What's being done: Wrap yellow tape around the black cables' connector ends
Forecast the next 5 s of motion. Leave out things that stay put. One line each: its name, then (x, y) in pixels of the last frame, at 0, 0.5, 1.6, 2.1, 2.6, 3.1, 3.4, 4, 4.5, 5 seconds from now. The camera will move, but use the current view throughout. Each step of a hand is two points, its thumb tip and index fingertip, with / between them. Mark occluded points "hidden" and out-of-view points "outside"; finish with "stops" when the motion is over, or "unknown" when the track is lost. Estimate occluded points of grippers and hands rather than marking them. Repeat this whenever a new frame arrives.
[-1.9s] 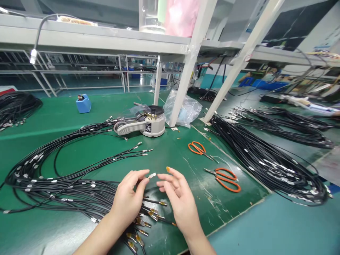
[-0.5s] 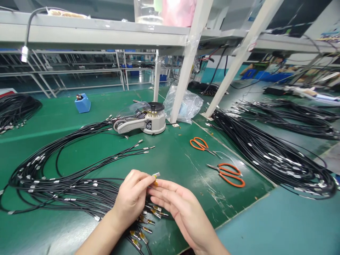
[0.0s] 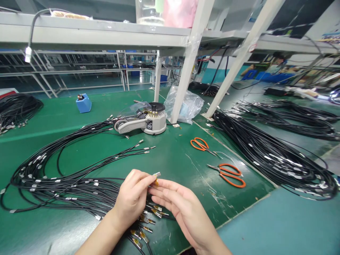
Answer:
black cable with metal connector: (157, 175) (156, 173) (156, 177) (154, 176) (152, 185) (162, 186) (163, 198) (167, 197) hidden hidden
piece of yellow tape: (156, 182) (155, 177) (153, 178) (152, 177) (151, 188) (160, 187) (159, 196) (166, 197) hidden hidden
left hand: (147, 182)/(158, 178) (148, 180)/(156, 173) (148, 176)/(151, 182) (149, 175)/(148, 184) (154, 186)/(150, 197) (154, 186)/(157, 189) (161, 199)/(167, 194) (167, 195)/(172, 200) (142, 152)/(145, 155) (140, 159)/(145, 156)
right hand: (160, 186)/(153, 181) (168, 182)/(159, 177) (154, 180)/(153, 185) (154, 180)/(152, 183) (153, 182)/(152, 184) (166, 187)/(164, 188) (169, 198)/(163, 198) (171, 196)/(168, 199) (174, 156)/(174, 162) (156, 110)/(155, 112)

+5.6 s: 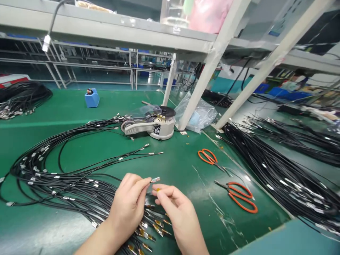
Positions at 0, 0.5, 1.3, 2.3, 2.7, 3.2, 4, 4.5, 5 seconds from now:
black cable with metal connector: (156, 180) (157, 183) (158, 185) (158, 189) stops
piece of yellow tape: (158, 189) (156, 188) (178, 187) (169, 173) (163, 198) (157, 197) (158, 197) (156, 189) (156, 191)
left hand: (145, 186)/(153, 180) (145, 188)/(156, 186) (148, 188)/(156, 182) (152, 191)/(159, 184) (151, 190)/(157, 188) (146, 192)/(156, 196) (145, 193)/(160, 189) (148, 190)/(155, 184) (148, 189)/(154, 188)
right hand: (157, 192)/(156, 197) (156, 188)/(153, 192) (173, 190)/(172, 186) (161, 186)/(167, 173) (166, 201)/(160, 194) (159, 203)/(152, 194) (160, 202)/(153, 193) (167, 199)/(158, 191) (155, 194)/(153, 197)

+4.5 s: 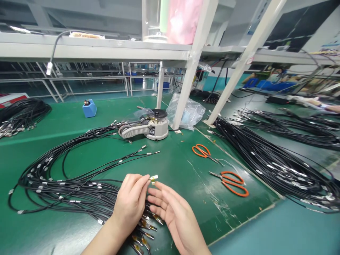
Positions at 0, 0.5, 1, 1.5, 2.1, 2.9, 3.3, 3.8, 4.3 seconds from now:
black cable with metal connector: (154, 178) (154, 179) (153, 181) (152, 182) (150, 188) (159, 193) (161, 192) (163, 197) hidden
piece of yellow tape: (153, 181) (153, 183) (151, 183) (150, 183) (149, 188) (157, 193) (158, 192) (162, 197) hidden
left hand: (146, 182)/(151, 177) (146, 182)/(151, 181) (147, 181)/(148, 189) (148, 181)/(147, 190) (149, 189)/(143, 199) (153, 191)/(157, 196) (154, 193)/(161, 189) (159, 197)/(161, 202) (154, 154)/(156, 154)
right hand: (162, 187)/(155, 183) (152, 185)/(151, 189) (152, 186)/(151, 189) (152, 185)/(150, 189) (150, 190)/(149, 194) (162, 194)/(161, 195) (163, 192)/(165, 185) (166, 195)/(164, 196) (178, 149)/(177, 153)

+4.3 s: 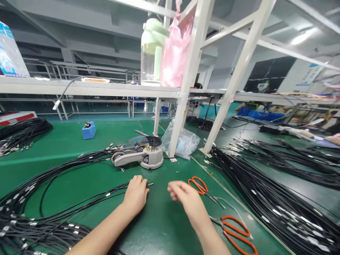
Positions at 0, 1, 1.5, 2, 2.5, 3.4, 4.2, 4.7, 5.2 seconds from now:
black cable with metal connector: (150, 184) (140, 215) (149, 239) (148, 240) (147, 238) (145, 232) (147, 233) stops
piece of yellow tape: hidden (159, 215) (150, 247) (148, 246) (146, 243) (143, 243) (145, 238) stops
left hand: (145, 188)/(148, 187) (133, 224)/(140, 215) (138, 244)/(149, 236) (136, 249)/(148, 248) (136, 250)/(148, 246) (135, 240)/(144, 228) (138, 236)/(142, 240) (140, 237)/(140, 249) (142, 238)/(138, 253)
right hand: (168, 185)/(168, 190) (161, 204)/(157, 212) (150, 251)/outside (146, 249)/(142, 250) (144, 248)/(139, 247) (143, 249)/(138, 241) (145, 244)/(143, 248) stops

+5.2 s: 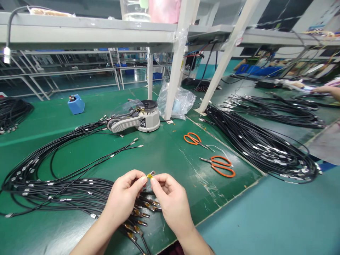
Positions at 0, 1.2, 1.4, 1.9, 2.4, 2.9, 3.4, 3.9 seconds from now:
black cable with metal connector: (151, 174) (147, 181) (149, 175) (149, 169) (147, 170) stops
piece of yellow tape: (149, 176) (146, 184) (147, 176) (147, 172) (146, 171) stops
left hand: (149, 176)/(146, 185) (147, 184)/(143, 197) (148, 178)/(146, 185) (147, 174)/(148, 182) (146, 174)/(146, 183) (144, 173)/(146, 182) (146, 170)/(147, 176) (147, 173)/(150, 172)
right hand: (152, 179)/(150, 183) (146, 183)/(148, 187) (149, 174)/(149, 179) (151, 172)/(147, 170) (145, 173)/(146, 181) (149, 166)/(147, 167) stops

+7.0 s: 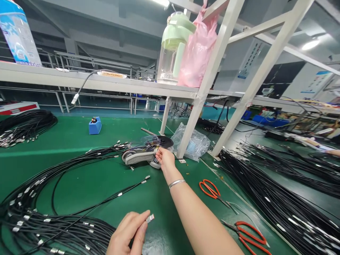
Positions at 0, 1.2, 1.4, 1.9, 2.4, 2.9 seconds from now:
piece of yellow tape: (158, 149) (159, 233) (159, 233) (160, 233) (158, 230) (158, 234)
right hand: (160, 143)/(159, 144) (159, 234)/(158, 246) (159, 234)/(158, 246) (159, 233)/(159, 246) (158, 230)/(158, 241) (161, 235)/(155, 234)

